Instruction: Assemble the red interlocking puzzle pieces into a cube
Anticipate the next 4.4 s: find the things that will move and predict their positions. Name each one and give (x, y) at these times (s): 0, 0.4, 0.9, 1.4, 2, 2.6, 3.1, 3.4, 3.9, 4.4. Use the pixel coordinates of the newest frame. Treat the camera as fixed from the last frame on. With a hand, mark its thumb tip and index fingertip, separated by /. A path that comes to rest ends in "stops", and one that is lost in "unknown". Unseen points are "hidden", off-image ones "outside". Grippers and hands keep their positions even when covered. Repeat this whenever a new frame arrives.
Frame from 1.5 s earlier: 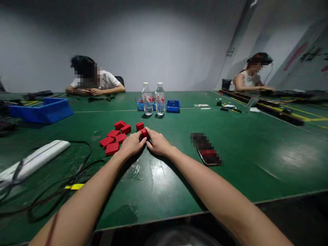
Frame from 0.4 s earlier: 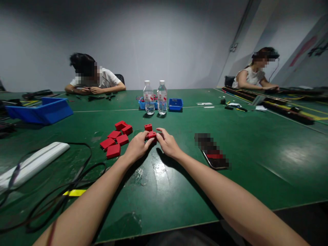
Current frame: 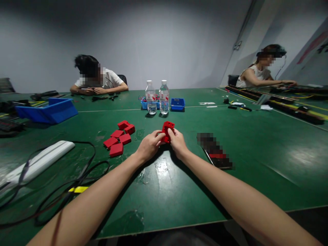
red U-shaped puzzle piece: (167, 133) (167, 134) (161, 134) stops
left hand: (163, 141)/(166, 137) (166, 139)/(165, 132) (161, 132)/(163, 135) (158, 134)/(161, 135) stops
right hand: (168, 128)/(165, 128) (168, 131)/(167, 128) (161, 130)/(161, 126) (162, 132)/(158, 134) stops

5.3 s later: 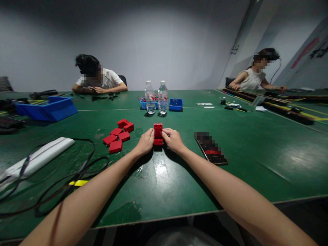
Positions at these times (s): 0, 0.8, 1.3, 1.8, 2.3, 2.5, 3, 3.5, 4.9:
red U-shaped puzzle piece: (158, 135) (158, 134) (157, 133) (154, 129) (155, 131) (156, 131) (157, 130) (160, 126) (151, 130)
flat red puzzle piece: (124, 136) (124, 136) (124, 136) (124, 136) (124, 136) (124, 136) (121, 136) hidden (160, 129)
left hand: (156, 130)/(157, 135) (157, 131)/(159, 134) (158, 131)/(158, 134) (153, 128)/(154, 133) (150, 127)/(146, 132) (145, 130)/(137, 130) (145, 137)/(139, 136) (157, 144)/(157, 125) (156, 137)/(151, 129)
right hand: (161, 132)/(156, 133) (161, 132)/(157, 132) (161, 130)/(156, 133) (156, 140)/(153, 131) (157, 140)/(155, 134) (157, 139)/(155, 134) (157, 138)/(156, 133) (160, 135)/(158, 130) (159, 138)/(155, 130)

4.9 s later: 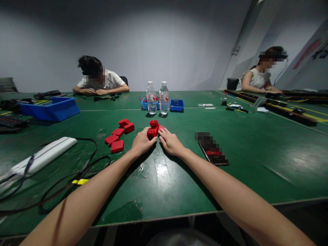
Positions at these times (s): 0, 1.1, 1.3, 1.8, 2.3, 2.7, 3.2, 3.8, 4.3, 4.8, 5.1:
flat red puzzle piece: (161, 129) (162, 137) (163, 137) (166, 129) (165, 130) (164, 129) (166, 130) (169, 130) (170, 130) stops
left hand: (157, 137)/(153, 129) (161, 143)/(150, 125) (160, 143)/(150, 123) (161, 145)/(154, 122) (161, 144)/(152, 124) (161, 144)/(152, 124) stops
right hand: (160, 138)/(156, 130) (163, 140)/(162, 129) (163, 140)/(162, 130) (163, 132)/(167, 122) (167, 125)/(166, 127) (168, 124)/(167, 128) (171, 122)/(168, 128) (177, 123)/(167, 129) (173, 124)/(170, 129) (175, 128)/(171, 129) (175, 127)/(171, 128)

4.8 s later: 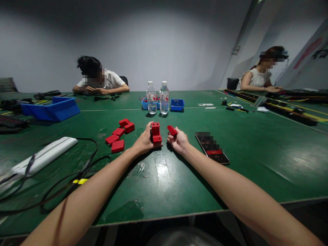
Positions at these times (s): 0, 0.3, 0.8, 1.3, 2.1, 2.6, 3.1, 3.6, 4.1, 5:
flat red puzzle piece: (172, 131) (172, 132) (172, 135) (170, 130) (171, 130) (169, 129) (165, 129) (162, 129) (164, 129) (161, 132)
right hand: (176, 127)/(172, 129) (175, 127)/(172, 128) (170, 125)/(170, 129) (166, 128)/(168, 127) (179, 125)/(165, 130) (172, 122)/(167, 128) (162, 132)/(166, 125) (162, 132)/(162, 127) (163, 136)/(161, 126) (165, 138)/(160, 125)

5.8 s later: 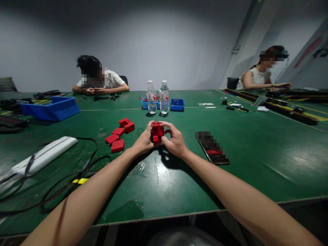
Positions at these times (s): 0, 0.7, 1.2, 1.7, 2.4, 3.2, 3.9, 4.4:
left hand: (162, 143)/(154, 121) (162, 143)/(155, 121) (162, 143)/(155, 121) (161, 143)/(155, 121) (162, 144)/(155, 121) (162, 144)/(155, 121) (162, 138)/(156, 121) (161, 129)/(160, 131)
right hand: (164, 138)/(160, 126) (164, 137)/(159, 126) (163, 138)/(158, 127) (158, 137)/(159, 125) (158, 135)/(159, 124) (159, 137)/(159, 124) (159, 133)/(161, 123) (157, 136)/(160, 123)

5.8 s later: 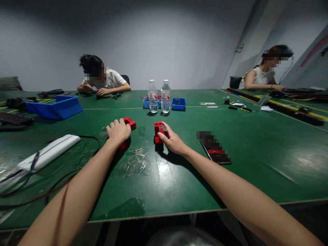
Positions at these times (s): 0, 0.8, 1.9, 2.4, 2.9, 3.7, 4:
flat red puzzle piece: (161, 130) (161, 130) (160, 132) (161, 133) (164, 133) (168, 127) (168, 128)
left hand: (129, 124)/(122, 122) (125, 123)/(119, 119) (152, 120)/(161, 128) (160, 126)/(162, 127) (159, 126)/(161, 129) stops
right hand: (159, 134)/(162, 122) (159, 134)/(161, 123) (157, 138)/(157, 128) (155, 139)/(156, 129) (164, 133)/(165, 127) (171, 125)/(172, 122) (171, 125)/(172, 122)

